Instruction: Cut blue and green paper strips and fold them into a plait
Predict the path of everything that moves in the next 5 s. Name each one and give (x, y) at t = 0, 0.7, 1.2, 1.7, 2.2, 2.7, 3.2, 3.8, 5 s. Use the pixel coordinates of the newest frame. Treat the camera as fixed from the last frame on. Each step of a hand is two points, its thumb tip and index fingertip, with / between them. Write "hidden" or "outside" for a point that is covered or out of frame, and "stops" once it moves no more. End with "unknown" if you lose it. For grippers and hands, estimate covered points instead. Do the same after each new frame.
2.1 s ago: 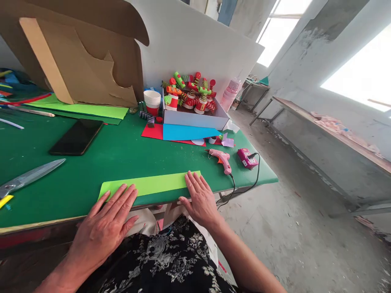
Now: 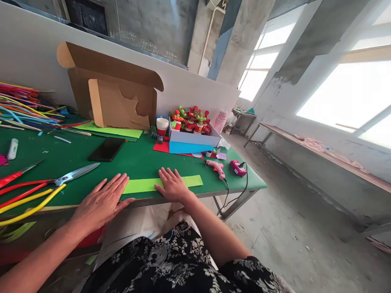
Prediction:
green paper strip: (159, 184) (161, 185) (162, 183) (153, 184) (164, 182) (167, 182) (168, 181) hidden hidden
red-handled craft knife: (13, 176) (13, 176) (13, 176) (13, 176) (13, 176) hidden hidden (104, 186) (107, 193)
left hand: (132, 201)/(132, 178) (133, 201)/(132, 177) (132, 200)/(130, 178) (142, 194)/(135, 173) (157, 199)/(153, 180) unknown
right hand: (153, 185)/(158, 171) (187, 179)/(193, 166) (131, 187)/(136, 173) (177, 181)/(183, 168) (179, 181)/(184, 168) (166, 175)/(172, 164) (142, 174)/(148, 163) unknown

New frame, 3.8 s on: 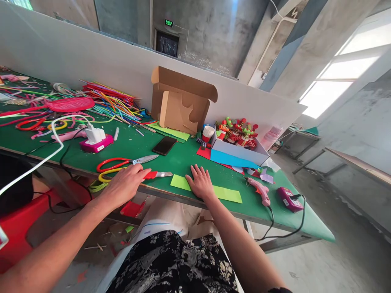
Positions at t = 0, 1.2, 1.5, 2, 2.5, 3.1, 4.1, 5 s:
red-handled craft knife: (152, 175) (154, 181) (155, 183) (154, 185) (157, 185) (158, 186) (162, 188) (165, 190)
left hand: (141, 176)/(151, 172) (143, 180)/(153, 178) (142, 181)/(156, 180) (142, 182)/(156, 181) (146, 184)/(159, 181) (149, 185)/(162, 183) (155, 187)/(165, 185) (160, 191)/(169, 188)

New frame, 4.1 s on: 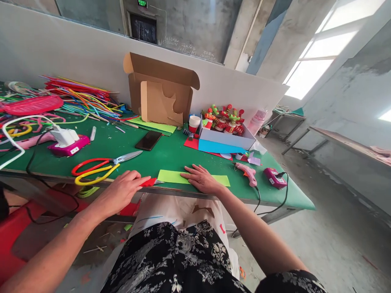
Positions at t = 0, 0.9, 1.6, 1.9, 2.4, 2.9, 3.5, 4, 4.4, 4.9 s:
red-handled craft knife: (150, 182) (154, 184) (159, 185) (161, 184) (164, 184) (163, 183) (165, 183) (165, 185) (169, 185) (176, 186)
left hand: (140, 183)/(152, 179) (146, 185)/(156, 181) (152, 186)/(160, 183) (153, 186)/(163, 184) (156, 186)/(166, 183) (155, 184)/(165, 181) (155, 183)/(166, 180) (158, 183)/(169, 182) (161, 184)/(172, 183) (167, 185)/(177, 184)

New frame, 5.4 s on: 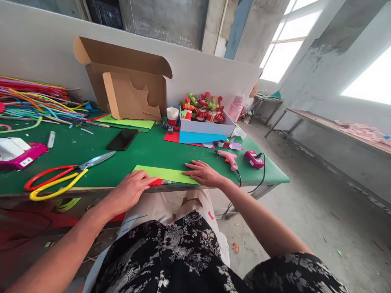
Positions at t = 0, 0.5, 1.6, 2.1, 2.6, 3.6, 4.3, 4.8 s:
red-handled craft knife: (157, 182) (164, 183) (167, 175) (171, 177) (173, 180) (172, 179) (183, 180) (188, 180)
left hand: (148, 183)/(160, 180) (154, 184)/(165, 181) (158, 176)/(167, 172) (161, 178)/(170, 176) (165, 179)/(172, 179) (162, 180)/(169, 176) (173, 181)/(182, 177) (178, 182)/(186, 180)

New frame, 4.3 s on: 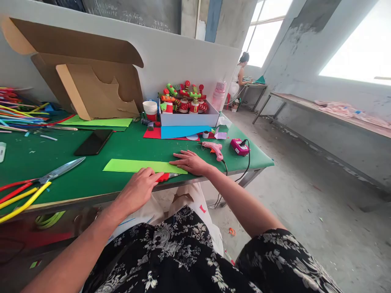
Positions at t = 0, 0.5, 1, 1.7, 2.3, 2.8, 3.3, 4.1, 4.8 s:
green paper strip: (150, 167) (149, 168) (150, 167) (151, 166) (155, 167) (155, 166) (144, 165) (147, 166) (159, 153)
red-handled craft knife: (163, 177) (169, 177) (32, 178) outside stops
left hand: (155, 180)/(164, 175) (160, 180)/(170, 177) (29, 182)/(36, 170) (118, 174)/(128, 166) (137, 166)/(133, 157) (135, 164)/(130, 160) (133, 163)/(132, 160) (128, 170)/(130, 166) (126, 152)/(128, 144)
right hand: (177, 166)/(169, 163) (177, 165)/(169, 163) (177, 164)/(170, 160) (174, 169)/(169, 159) (175, 165)/(171, 157) (165, 146)/(161, 138) unknown

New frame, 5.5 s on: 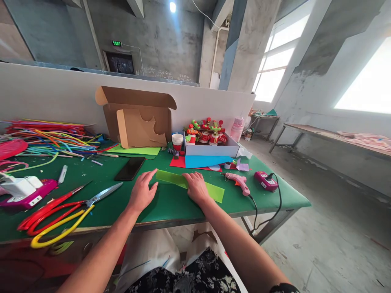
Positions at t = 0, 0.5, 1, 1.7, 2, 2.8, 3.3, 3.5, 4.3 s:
green paper strip: (186, 182) (187, 182) (187, 183) (185, 183) (195, 187) (184, 203) (184, 203) (185, 204) (182, 201)
green paper strip: hidden hidden hidden hidden hidden (179, 185) (181, 185) (181, 187) (199, 156)
left hand: (155, 181)/(158, 169) (154, 180)/(157, 168) (154, 180)/(157, 170) (158, 180)/(162, 177) (159, 184)/(165, 187) (144, 211)/(155, 215) (144, 211)/(154, 214) (147, 212)/(154, 214) (144, 206)/(156, 205)
right hand: (192, 186)/(181, 175) (192, 186)/(182, 176) (192, 186)/(182, 175) (191, 186)/(180, 176) (173, 193)/(165, 182) (195, 192)/(194, 182) (196, 193)/(196, 184) (196, 188)/(196, 184) (174, 211)/(170, 207)

